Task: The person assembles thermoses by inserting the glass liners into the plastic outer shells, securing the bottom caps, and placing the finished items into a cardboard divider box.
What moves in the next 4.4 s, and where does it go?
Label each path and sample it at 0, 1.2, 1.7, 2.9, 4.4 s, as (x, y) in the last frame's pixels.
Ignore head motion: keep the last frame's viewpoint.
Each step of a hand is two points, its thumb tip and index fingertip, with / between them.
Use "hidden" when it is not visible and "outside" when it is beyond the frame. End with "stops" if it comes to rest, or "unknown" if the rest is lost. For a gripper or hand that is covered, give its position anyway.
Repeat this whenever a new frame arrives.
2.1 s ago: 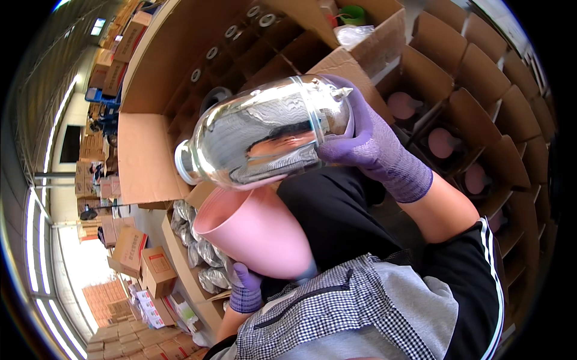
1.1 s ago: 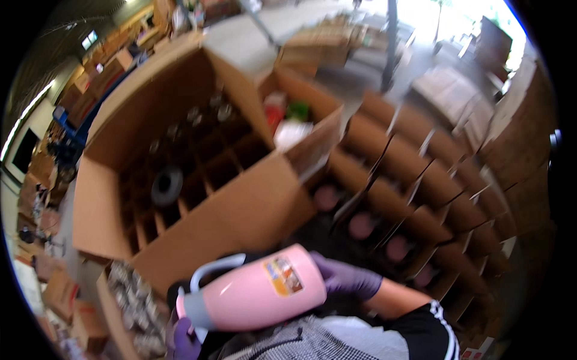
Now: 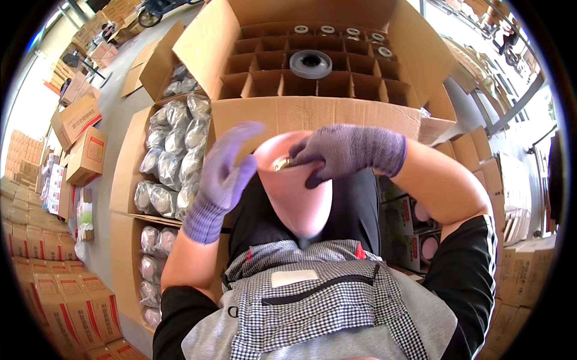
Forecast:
pink thermos shell: (298, 191) (307, 179) (314, 185) (296, 185) (314, 220)
grey-blue bottom cap: (310, 64) (308, 141) (312, 154) (295, 150) (320, 177)
left hand: (257, 152)/(257, 132) (284, 183)/(304, 137) (310, 218)/(314, 152) (287, 191)/(283, 142) (307, 229)/(314, 201)
right hand: (316, 183)/(302, 163) (361, 102)/(341, 86) (335, 135)/(311, 131) (336, 141)/(311, 132) (354, 171)/(335, 159)

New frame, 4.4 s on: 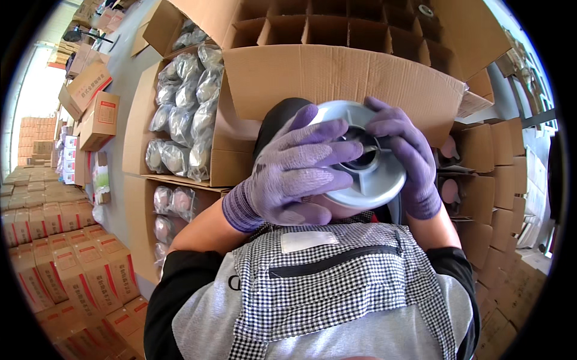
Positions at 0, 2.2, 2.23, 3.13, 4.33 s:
pink thermos shell: (341, 206) (309, 175) (306, 170) (297, 159) (338, 125)
grey-blue bottom cap: (355, 153) (310, 131) (312, 127) (310, 113) hidden
clear plastic bag: (184, 202) (184, 202) (184, 202) (210, 29) (339, 113)
left hand: (332, 217)/(343, 181) (250, 205)/(265, 192) (221, 198)/(228, 190) unknown
right hand: (396, 149)/(374, 129) (331, 121)/(327, 94) (333, 119)/(330, 93) (259, 72)/(221, 18) (361, 182)/(353, 158)

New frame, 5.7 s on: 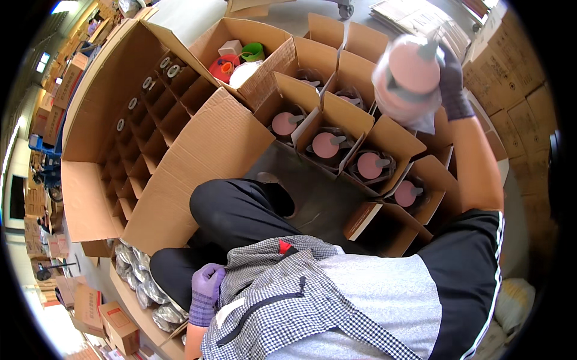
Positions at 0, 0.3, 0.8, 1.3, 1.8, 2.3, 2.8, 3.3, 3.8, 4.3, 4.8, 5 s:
pink thermos shell: (408, 79) (382, 116) hidden hidden hidden hidden hidden hidden hidden hidden hidden hidden
clear plastic bag: (408, 88) (384, 115) hidden hidden hidden hidden hidden hidden hidden hidden hidden hidden
pink thermos shell: (201, 339) (201, 339) (201, 339) (200, 337) (162, 250) (186, 248) (175, 253) (184, 251) (188, 246) (177, 237) stops
grey-blue bottom cap: hidden hidden hidden hidden (100, 233) (154, 225) (156, 224) (149, 219) (151, 221) (119, 184) (127, 163) (138, 151)
left hand: (223, 272)/(223, 272) (214, 275)/(215, 273) (197, 348)/(198, 352) (198, 348)/(186, 354) (212, 306)/(177, 302) (169, 260)/(139, 233) (152, 262)/(140, 208) (154, 289)/(150, 210) (158, 267)/(140, 209) (115, 191)/(117, 182) (125, 172)/(125, 164) (127, 152)/(128, 149)
right hand: (426, 52)/(430, 38) (399, 100)/(397, 95) (383, 56)/(381, 53) (203, 202)/(191, 198) (118, 207)/(123, 200) (148, 209)/(152, 213) (144, 215)/(145, 211) (144, 199)/(143, 205) (150, 193)/(149, 201) (144, 183)/(118, 171) (137, 170)/(152, 168) (137, 191)/(140, 203)

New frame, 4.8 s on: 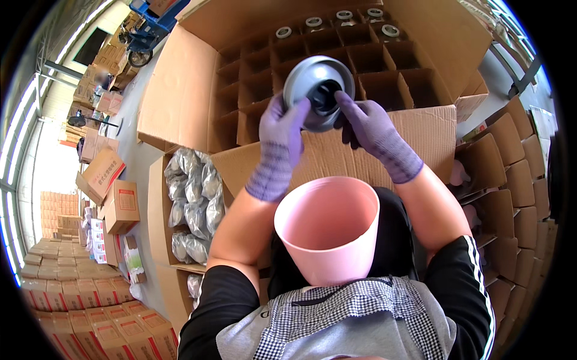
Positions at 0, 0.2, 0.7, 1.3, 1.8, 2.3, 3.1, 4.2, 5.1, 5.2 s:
pink thermos shell: (328, 229) (328, 229) (309, 213) (295, 229) (295, 229) (381, 245) (366, 255) (363, 237) (341, 280) (335, 273)
grey-blue bottom cap: (319, 93) (312, 79) (311, 79) (311, 79) (311, 79) (311, 79) hidden (315, 79) (314, 253) (318, 250)
silver glass liner: (284, 32) (284, 32) (273, 36) (261, 23) (385, 137) (456, 204) hidden (319, 250) hidden hidden
left hand: (303, 98)/(300, 86) (293, 69)/(290, 65) (285, 33)/(278, 31) (203, 26)/(213, 25) (239, 140)/(293, 132) (407, 304)/(401, 194) (321, 283)/(297, 246) (292, 276)/(311, 235) (287, 325)/(315, 248) (303, 335)/(324, 245)
right hand: (327, 111)/(339, 121) (346, 156)/(323, 167) (324, 155)/(324, 176) (357, 114)/(354, 82) (432, 166)/(430, 120) (501, 207)/(479, 169) (418, 288)/(417, 257) (319, 83)/(296, 70) (359, 227)/(325, 198) (356, 213)/(321, 196)

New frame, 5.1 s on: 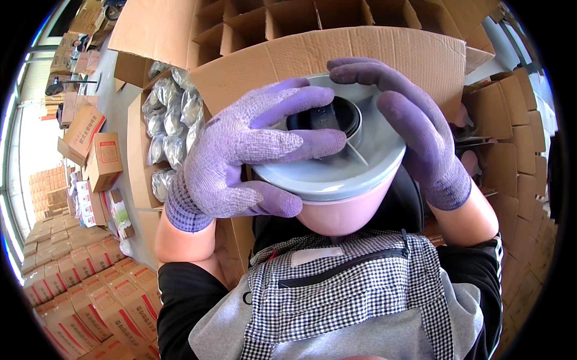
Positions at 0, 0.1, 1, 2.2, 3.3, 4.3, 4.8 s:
pink thermos shell: (341, 209) (333, 200) (344, 157) (357, 157) (320, 185) (346, 157) (340, 148)
grey-blue bottom cap: (329, 135) (333, 134) (305, 118) (336, 104) (303, 144) (354, 107) (333, 107)
left hand: (289, 256)/(324, 140) (312, 272)/(337, 134) (268, 154)/(275, 85) (356, 187)/(331, 94) (284, 193)/(277, 133) (372, 190)/(333, 112) (365, 195)/(345, 124)
right hand: (393, 99)/(336, 77) (380, 93)/(330, 78) (442, 160)/(337, 111) (404, 65)/(342, 62) (388, 193)/(358, 148) (375, 90)/(349, 77) (365, 99)/(335, 84)

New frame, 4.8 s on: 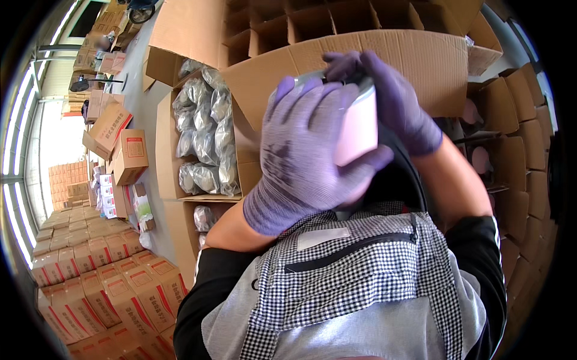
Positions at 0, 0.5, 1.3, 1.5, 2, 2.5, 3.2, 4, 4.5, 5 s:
pink thermos shell: (353, 139) (351, 149) (333, 161) (365, 139) (360, 186) (399, 209) (392, 201) (360, 135) (340, 148) (301, 167)
grey-blue bottom cap: (332, 88) (334, 92) (321, 100) (326, 91) (388, 156) (469, 234) (453, 220) (369, 86) (321, 96) (299, 114)
clear plastic bag: (204, 218) (204, 218) (204, 218) (204, 218) (204, 218) (204, 218) (204, 218) (204, 218) (210, 215) (152, 220)
left hand: (366, 161)/(344, 103) (364, 153)/(338, 106) (291, 135)/(313, 118) (390, 150)/(354, 99) (327, 168)/(334, 115) (370, 160)/(357, 136) (352, 155)/(350, 144) (353, 213)/(352, 197) (205, 212)/(200, 217) (134, 212)/(133, 204)
right hand: (359, 83)/(337, 75) (358, 78)/(344, 75) (372, 112)/(359, 97) (346, 45)/(326, 73) (435, 143)/(418, 123) (459, 234)/(464, 221) (452, 229)/(455, 209) (411, 93)/(393, 74) (333, 118)/(340, 78) (286, 122)/(239, 97)

